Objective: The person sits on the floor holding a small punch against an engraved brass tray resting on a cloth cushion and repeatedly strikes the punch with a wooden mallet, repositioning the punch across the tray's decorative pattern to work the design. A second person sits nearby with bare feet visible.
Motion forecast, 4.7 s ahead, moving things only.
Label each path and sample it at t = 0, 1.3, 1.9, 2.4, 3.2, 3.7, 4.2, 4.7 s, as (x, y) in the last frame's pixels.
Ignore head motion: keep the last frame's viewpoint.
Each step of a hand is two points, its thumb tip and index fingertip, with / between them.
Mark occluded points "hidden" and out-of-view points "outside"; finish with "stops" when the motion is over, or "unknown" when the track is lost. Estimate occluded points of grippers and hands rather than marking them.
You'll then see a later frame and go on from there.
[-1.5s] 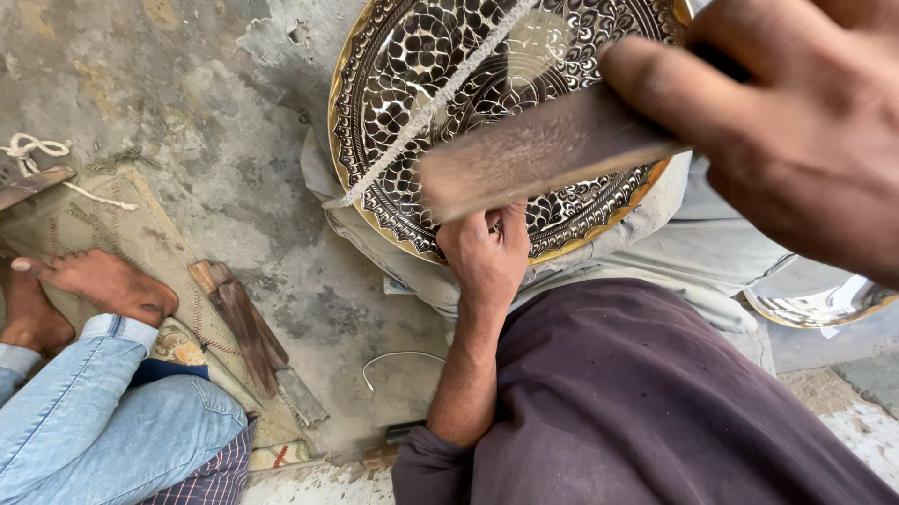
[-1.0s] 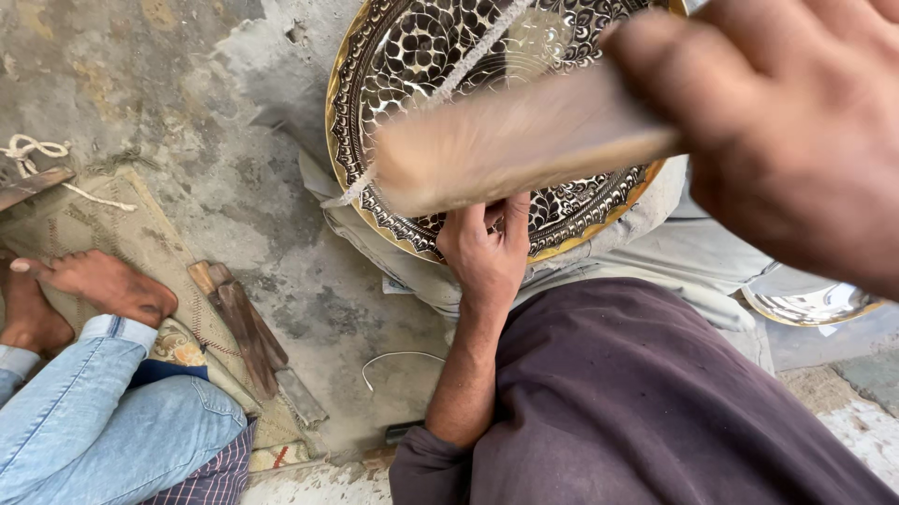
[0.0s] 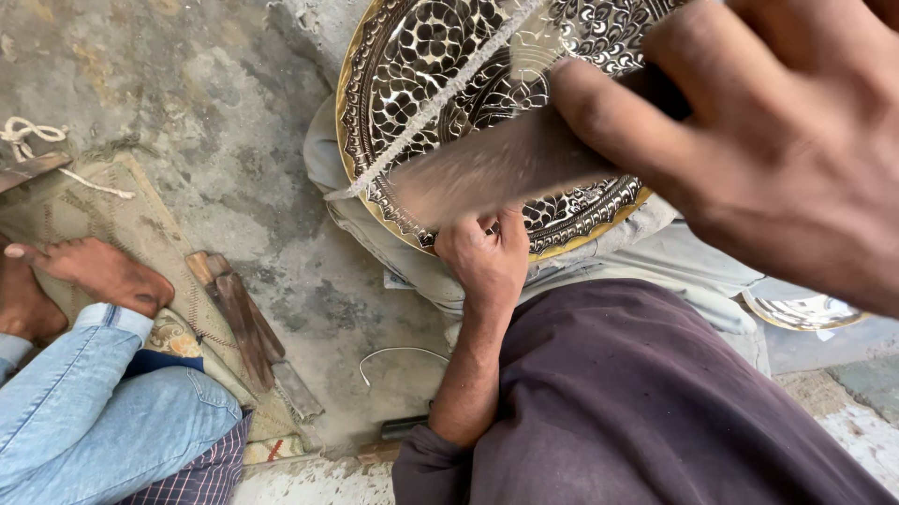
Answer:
flat wooden mallet: (681, 105) (686, 104) (677, 118) (740, 39) (707, 77) (729, 81) (715, 92) (731, 89)
right hand: (655, 126)/(592, 68) (650, 126)/(584, 60) (642, 145)/(585, 77) (738, 45)/(687, 13) (672, 103)/(631, 49) (697, 96)/(627, 36) (710, 111)/(643, 32) (693, 106)/(652, 54)

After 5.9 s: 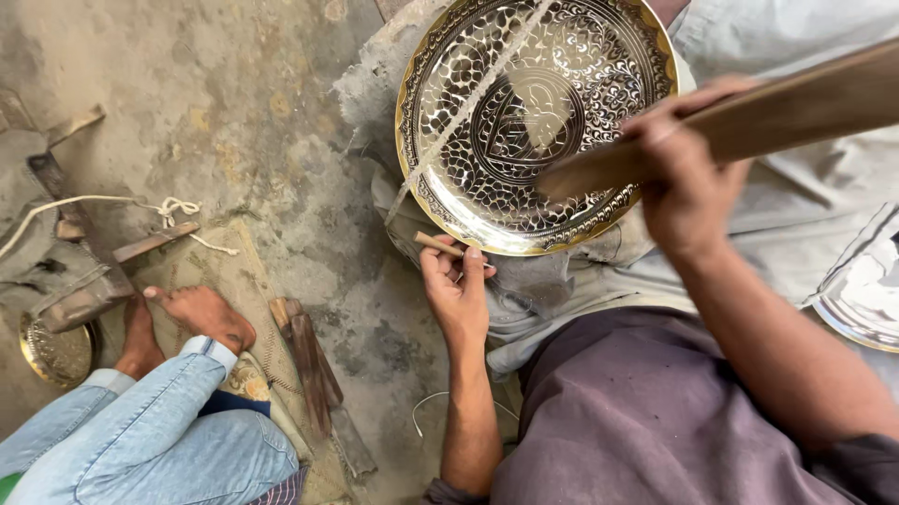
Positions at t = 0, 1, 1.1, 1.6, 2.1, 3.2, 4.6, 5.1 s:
flat wooden mallet: (730, 129) (877, 191) (883, 211) (869, 188) (855, 138) (846, 168) (848, 207) (834, 135)
small engraving punch: (449, 250) (457, 267) (456, 277) (575, 217) (591, 221) (595, 227) (605, 236) (564, 238)
left hand: (472, 249)/(455, 237) (477, 264)/(457, 252) (476, 275)/(454, 261) (593, 226)/(574, 202) (612, 236)/(593, 204) (610, 244)/(594, 213) (620, 249)/(609, 211) (591, 247)/(569, 233)
right hand: (664, 114)/(699, 83) (831, 165)/(845, 170) (844, 171)/(861, 170) (816, 230)/(881, 155) (821, 151)/(757, 97) (826, 187)/(789, 115) (862, 195)/(803, 141) (833, 160)/(765, 106)

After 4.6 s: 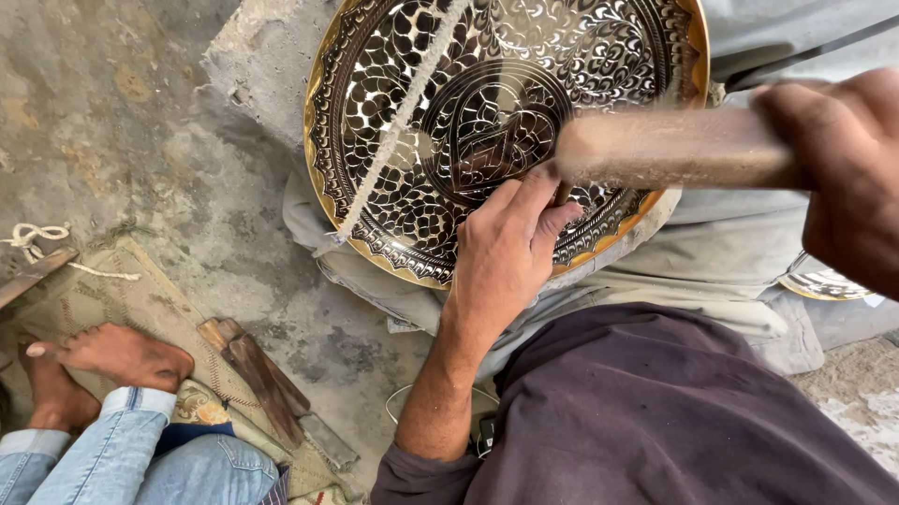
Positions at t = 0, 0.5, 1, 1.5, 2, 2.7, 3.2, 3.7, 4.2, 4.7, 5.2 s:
flat wooden mallet: (801, 147) (793, 66) (797, 81) (817, 122) (806, 145) (810, 170) (824, 189) (804, 181) (778, 114) (813, 144) (821, 159)
small engraving punch: (560, 192) (517, 198) (546, 200) (548, 200) (552, 202) (557, 203) (561, 202) (542, 205) (524, 208) (529, 200) (550, 197)
left hand: (577, 205)/(562, 165) (547, 207)/(522, 192) (565, 213)/(547, 172) (564, 223)/(553, 178) (564, 225)/(554, 178) (567, 227)/(560, 177) (568, 225)/(565, 173) (566, 221)/(553, 184) (547, 216)/(526, 186) (549, 213)/(530, 175) (559, 222)/(555, 175)
right hand: (813, 132)/(763, 77) (788, 94)/(725, 35) (792, 129)/(719, 67) (791, 140)/(714, 90) (813, 149)/(724, 99) (801, 165)/(749, 124) (805, 191)/(768, 119) (824, 184)/(773, 112) (816, 161)/(757, 97) (810, 154)/(760, 97) (791, 166)/(736, 115)

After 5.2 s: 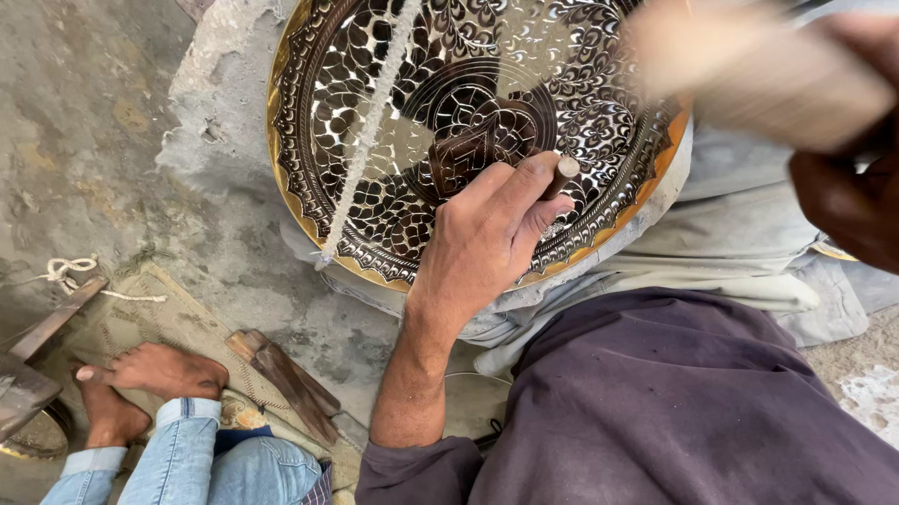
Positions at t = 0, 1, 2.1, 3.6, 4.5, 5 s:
flat wooden mallet: (857, 105) (818, 132) (816, 139) (823, 122) (839, 165) (813, 185)
small engraving punch: (559, 178) (557, 189) hidden (568, 180) (572, 186) (575, 189)
left hand: (570, 203)/(562, 154) (571, 209)/(562, 161) (578, 207)/(582, 151) (567, 211)/(568, 161) (564, 219)/(572, 167) (566, 218)/(574, 172)
right hand: (823, 116)/(757, 66) (780, 158)/(756, 107) (825, 142)/(778, 92) (792, 149)/(773, 94) (781, 183)/(769, 125) (770, 198)/(759, 151)

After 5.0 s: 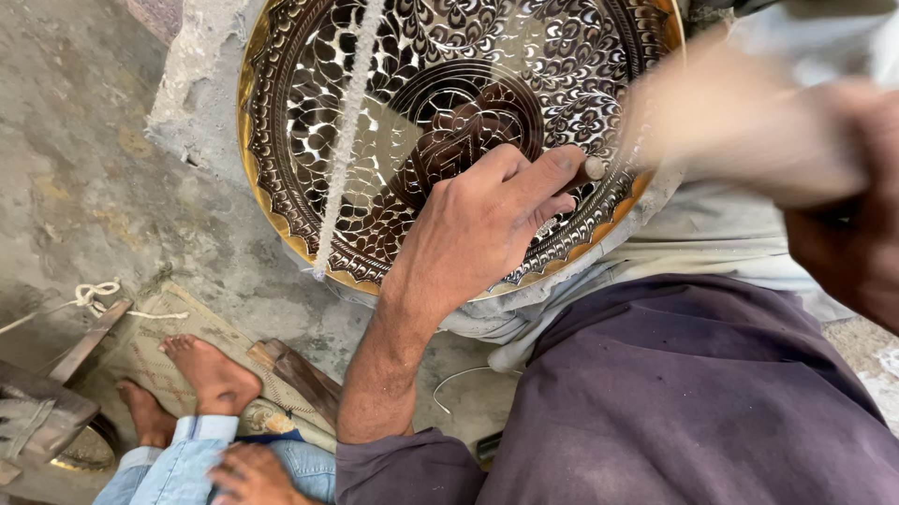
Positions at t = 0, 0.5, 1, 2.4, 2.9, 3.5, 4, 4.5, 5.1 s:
flat wooden mallet: (836, 147) (865, 156) (829, 159) outside outside outside (655, 87) (682, 43) (665, 56)
small engraving punch: (582, 174) (598, 175) (603, 176) (432, 259) (465, 124) (514, 163) (514, 178) hidden hidden
left hand: (574, 204)/(579, 156) (583, 204)/(594, 160) (589, 202)/(601, 146) (448, 249)/(432, 247) (477, 107)/(466, 113) (532, 145)/(522, 155) (558, 164)/(544, 169) (560, 166)/(539, 157) (554, 169)/(546, 173)
right hand: (791, 165)/(775, 116) (796, 191)/(788, 137) (795, 185)/(799, 135) (761, 18)/outside (751, 12)/outside outside (602, 136)/(519, 112) (620, 109)/(543, 74) (620, 126)/(549, 96)

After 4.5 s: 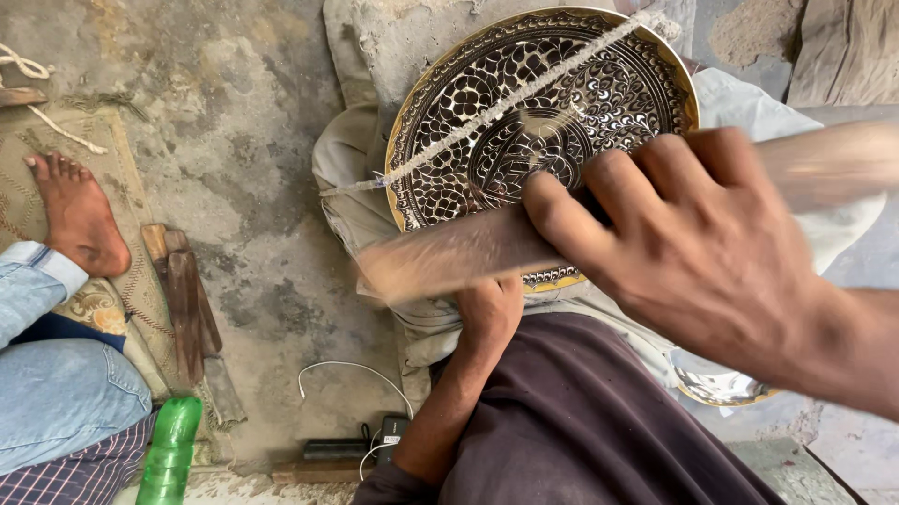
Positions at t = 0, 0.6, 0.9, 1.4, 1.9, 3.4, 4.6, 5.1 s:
flat wooden mallet: (646, 210) (632, 211) (616, 212) (692, 227) (715, 205) (674, 211) (703, 285) (683, 271)
small engraving punch: hidden hidden hidden hidden (504, 207) (327, 272) (477, 203) (524, 205)
left hand: (506, 247)/(495, 230) (502, 245)/(494, 244) (505, 258)/(506, 264) (507, 247)/(500, 246) (520, 222)/(512, 199) (345, 271)/(320, 254) (492, 225)/(486, 194) (516, 234)/(530, 192)
right hand: (587, 227)/(556, 170) (580, 238)/(550, 187) (593, 219)/(547, 166) (585, 240)/(580, 188) (690, 241)/(710, 190) (611, 213)/(646, 186) (650, 304)/(698, 282) (678, 290)/(707, 233)

